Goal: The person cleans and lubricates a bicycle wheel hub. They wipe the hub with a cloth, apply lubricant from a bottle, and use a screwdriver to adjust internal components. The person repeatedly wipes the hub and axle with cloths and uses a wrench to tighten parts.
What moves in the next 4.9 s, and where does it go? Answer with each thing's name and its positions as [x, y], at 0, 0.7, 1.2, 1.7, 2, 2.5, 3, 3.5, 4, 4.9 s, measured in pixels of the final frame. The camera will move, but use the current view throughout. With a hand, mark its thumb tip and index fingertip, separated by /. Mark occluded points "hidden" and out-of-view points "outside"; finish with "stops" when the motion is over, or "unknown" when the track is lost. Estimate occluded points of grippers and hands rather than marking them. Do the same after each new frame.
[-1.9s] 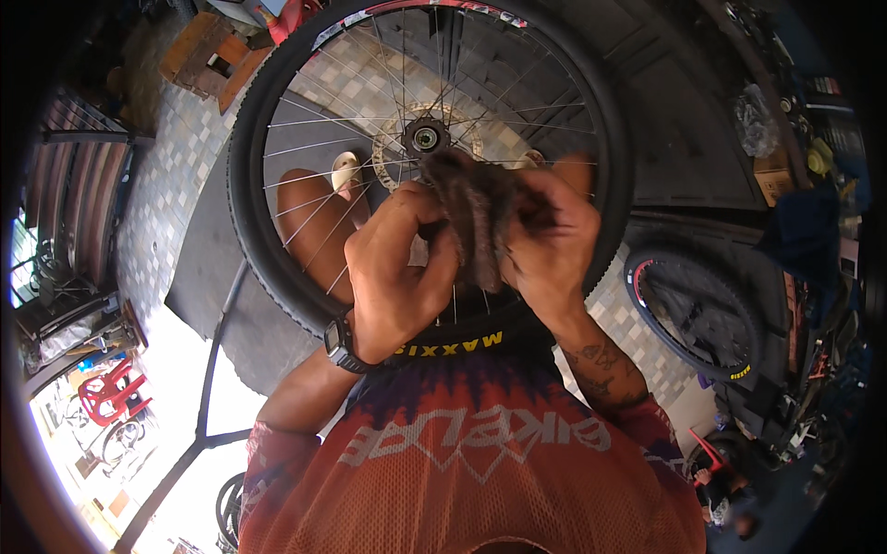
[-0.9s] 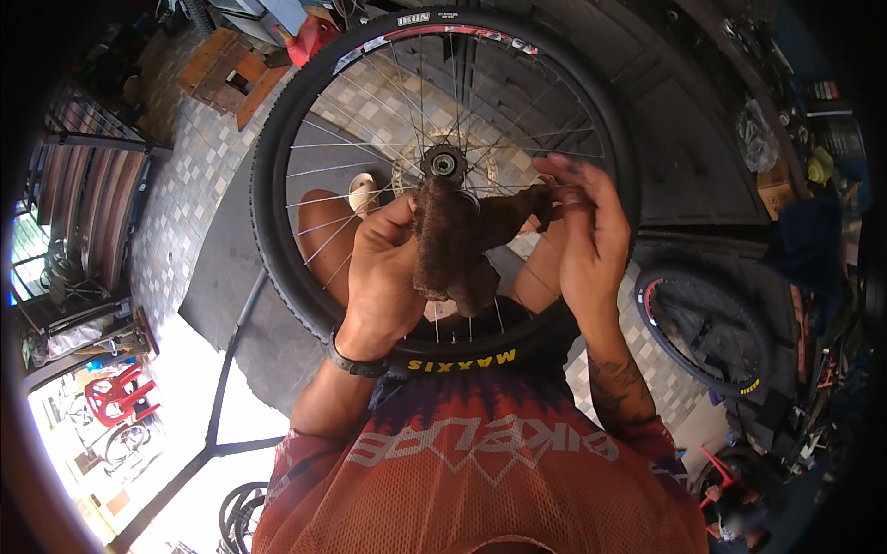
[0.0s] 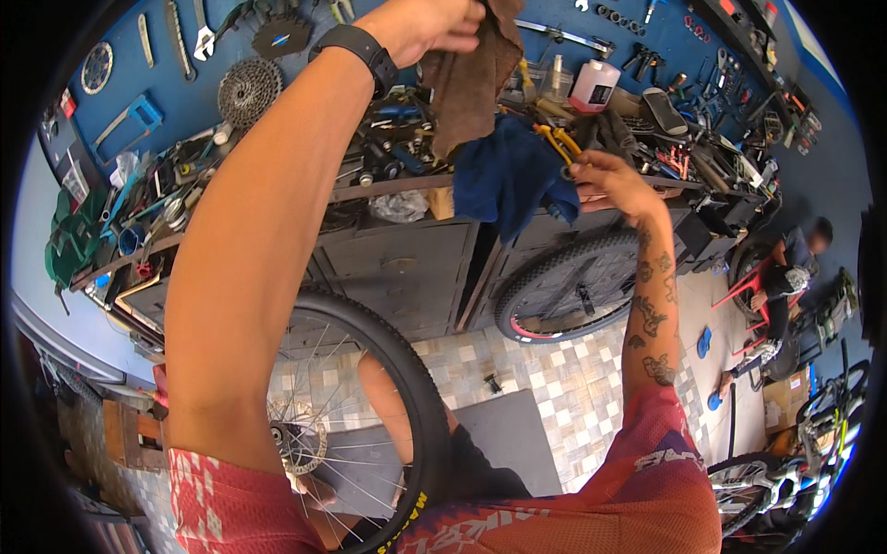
blue cloth: [510, 175] [506, 70] [375, 445] [327, 531] [326, 527] [326, 501] [325, 493] [327, 487] [334, 486] [337, 473]
left hand: [477, 7]/[482, 8] [495, 30]/[469, 36] [344, 480]/[366, 466] [318, 505]/[298, 491] [300, 514]/[284, 496] [262, 513]/[254, 497] [284, 490]/[281, 473] [265, 501]/[262, 489] [301, 490]/[283, 481] [304, 487]/[295, 478]
right hand: [572, 167]/[569, 168] outside [312, 300]/[324, 303] [303, 498]/[299, 489] [304, 508]/[276, 482] [338, 446]/[318, 438] [297, 453]/[288, 444] [329, 418]/[318, 419] [310, 470]/[293, 454] [321, 457]/[293, 450]

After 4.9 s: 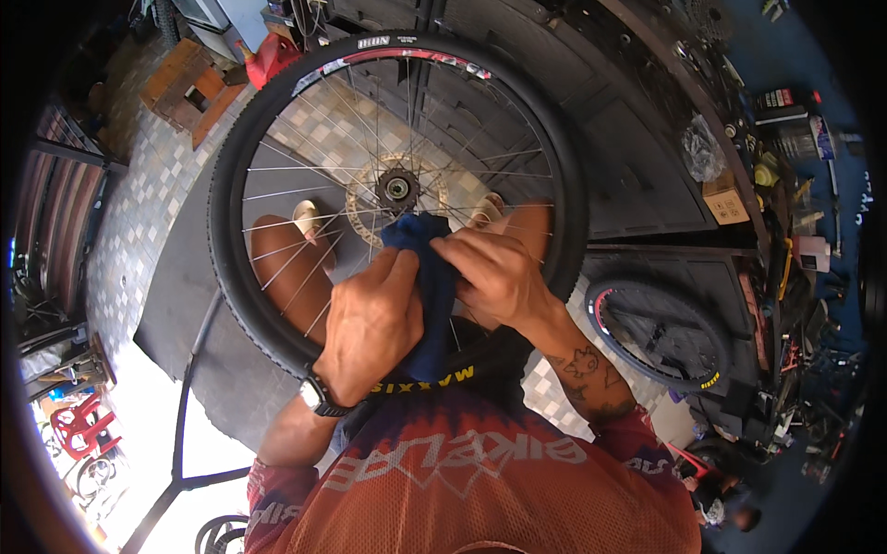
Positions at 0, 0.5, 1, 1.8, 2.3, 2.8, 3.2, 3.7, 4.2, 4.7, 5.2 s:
blue cloth: [427, 284] [427, 279] [416, 282] [419, 284] [419, 278] [383, 306] [395, 311] [394, 323] [395, 322] [399, 321] [417, 297]
left hand: [402, 281]/[409, 265] [399, 282]/[407, 264] [391, 281]/[398, 258] [398, 297]/[399, 276] [400, 289]/[400, 263] [395, 278]/[397, 252] [408, 285]/[409, 264] [327, 315]/[325, 304] [331, 305]/[332, 297] [334, 307]/[331, 300] [414, 338]/[405, 282]
right hand: [450, 264]/[440, 233] [449, 271]/[447, 233] [439, 271]/[432, 232] [433, 281]/[425, 251] [434, 279]/[433, 237] [465, 226]/[468, 206] [436, 255]/[438, 249] [412, 187]/[414, 180] [407, 192]/[411, 179] [401, 194]/[417, 179] [415, 278]/[404, 266]

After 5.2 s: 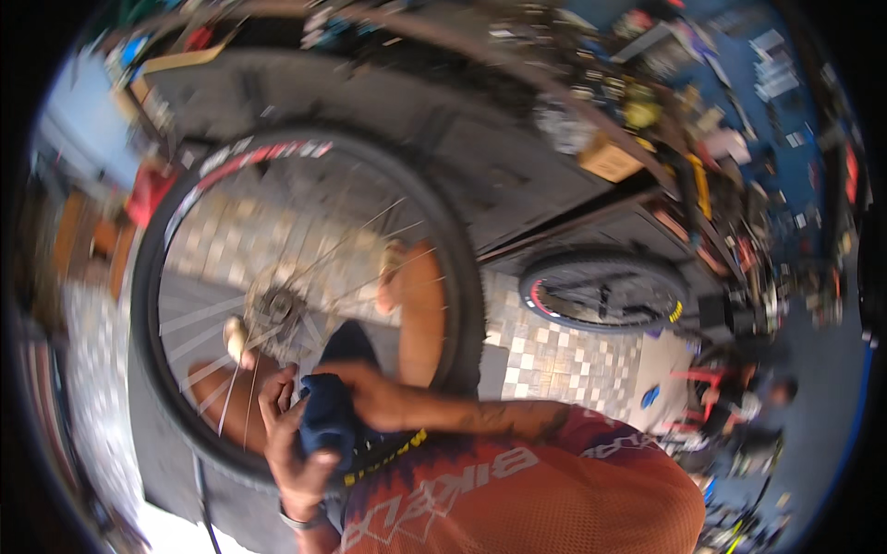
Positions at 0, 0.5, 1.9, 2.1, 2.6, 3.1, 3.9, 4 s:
blue cloth: [333, 402] [405, 367] [382, 380] stops
black-handled hammer: hidden [714, 206] [688, 176] [733, 171] [758, 180] [192, 423] [265, 373] [266, 373]
yellow and black screwdriver: hidden hidden hidden [717, 243] [724, 262] [492, 260] [306, 266] [305, 266]
left hand: [340, 446]/[312, 399] [377, 324]/[373, 323] [329, 366]/[330, 350] [318, 370]/[320, 354] [438, 335]/[426, 286] [161, 362]/[188, 356] [276, 361]/[272, 363] [277, 361]/[273, 364]
right hand: [326, 383]/[314, 375] [555, 254]/[550, 237] [678, 209]/[692, 196] [741, 186]/[718, 177] [704, 259]/[690, 204] [454, 281]/[462, 241] [298, 295]/[316, 273] [298, 295]/[316, 272]

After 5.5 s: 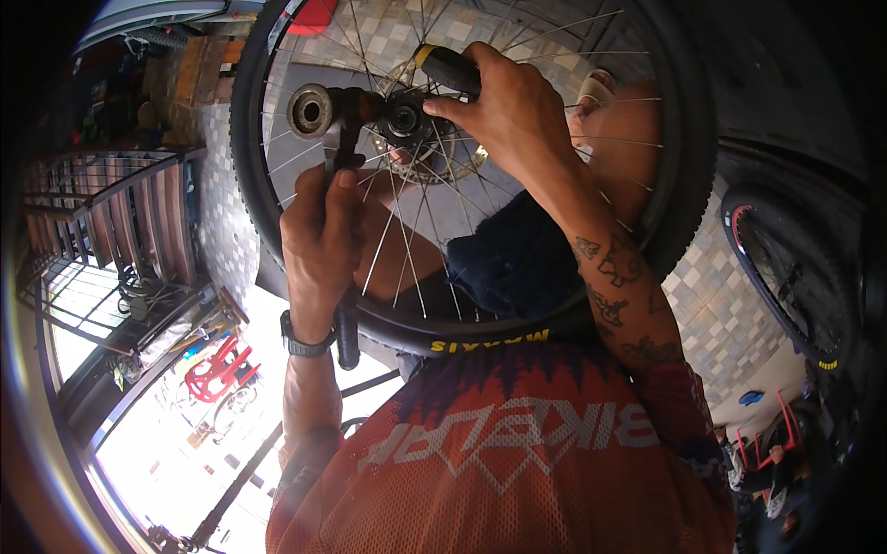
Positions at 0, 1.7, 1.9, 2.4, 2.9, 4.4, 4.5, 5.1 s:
black-handled hammer: [337, 187] [361, 261] [371, 263] [371, 260] [372, 256] [360, 187] [369, 182] [324, 198]
yellow and black screwdriver: [446, 69] [587, 193] [576, 179] [567, 178] [555, 181] [650, 185] [652, 188] [696, 196]
left hand: [344, 175]/[355, 187] [368, 259]/[372, 260] [372, 257]/[377, 257] [372, 256]/[378, 258] [376, 255]/[381, 250] [379, 176]/[377, 175] [382, 178]/[383, 178] [324, 176]/[342, 179]
right hand: [432, 106]/[467, 74] [617, 221]/[602, 180] [602, 205]/[591, 167] [595, 209]/[586, 166] [579, 211]/[569, 167] [665, 220]/[671, 180] [667, 225]/[673, 184] [687, 246]/[685, 191]

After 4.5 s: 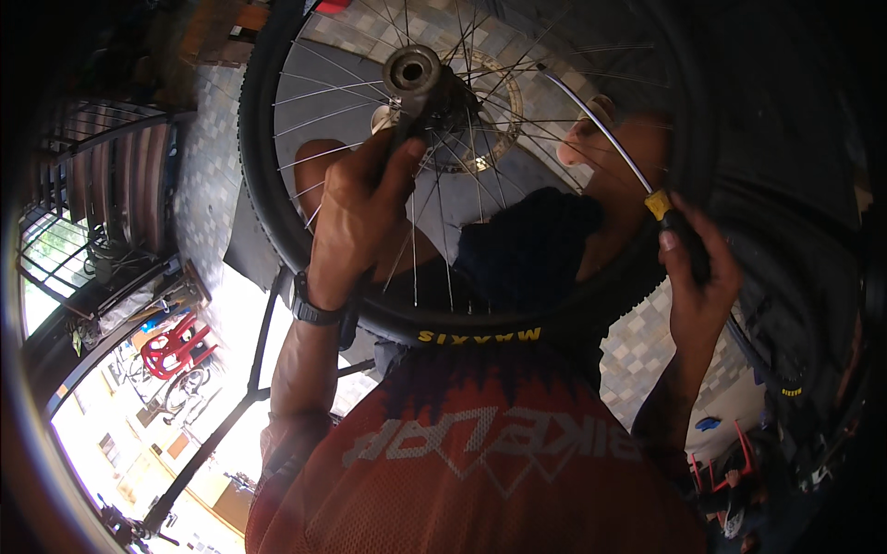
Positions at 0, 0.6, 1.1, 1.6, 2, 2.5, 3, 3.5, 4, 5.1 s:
blue cloth: [527, 247] [527, 247] [527, 247] [527, 247] [527, 247] [543, 242] [480, 214] [527, 237] [496, 237] [406, 215]
black-handled hammer: [392, 155] [350, 160] hidden hidden hidden hidden hidden hidden hidden hidden
yellow and black screwdriver: [658, 204] [698, 214] [840, 408] hidden hidden hidden hidden hidden hidden hidden
left hand: [412, 152]/[405, 155] [357, 136]/[370, 145] unknown
right hand: [669, 237]/[677, 202] [688, 255]/[687, 210] unknown

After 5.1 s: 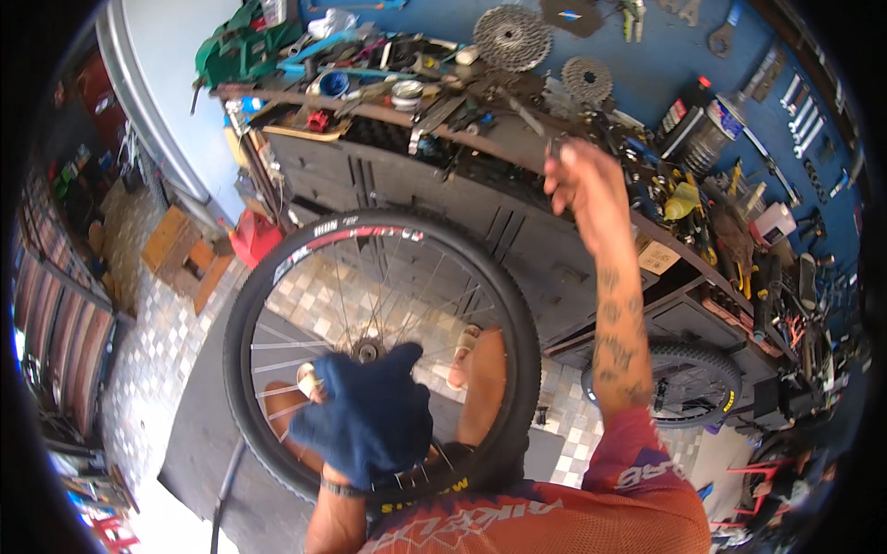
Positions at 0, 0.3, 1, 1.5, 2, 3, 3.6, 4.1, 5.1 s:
brown rag: [729, 238] [729, 238] [729, 238] [729, 238] [729, 238] [729, 238] [729, 238] [729, 238] [727, 177]
blue cloth: [363, 413] [404, 380] [395, 382] [451, 443] stops
bicycle wheel with disc rotor: [369, 353] [369, 353] [369, 353] [369, 353] [369, 353] [369, 356] [370, 355] [373, 356] [418, 382]
metal hub axle: [534, 125] [448, 263] [422, 294] [451, 294] [448, 327] hidden hidden [676, 116] [778, 149]
left hand: [395, 389]/[395, 374] [444, 372]/[427, 352] [417, 381]/[398, 357] [429, 408]/[427, 394] [408, 394]/[416, 390] [303, 422]/[313, 426] [311, 428]/[319, 429] [309, 410]/[319, 412] [601, 295]/[585, 219]
right hand: [566, 153]/[551, 154] [474, 311]/[466, 286] [458, 340]/[459, 307] [479, 342]/[479, 312] [481, 363]/[472, 336] [558, 113]/[569, 106] [485, 134]/[482, 121] [664, 128]/[671, 123] [789, 157]/[763, 141]

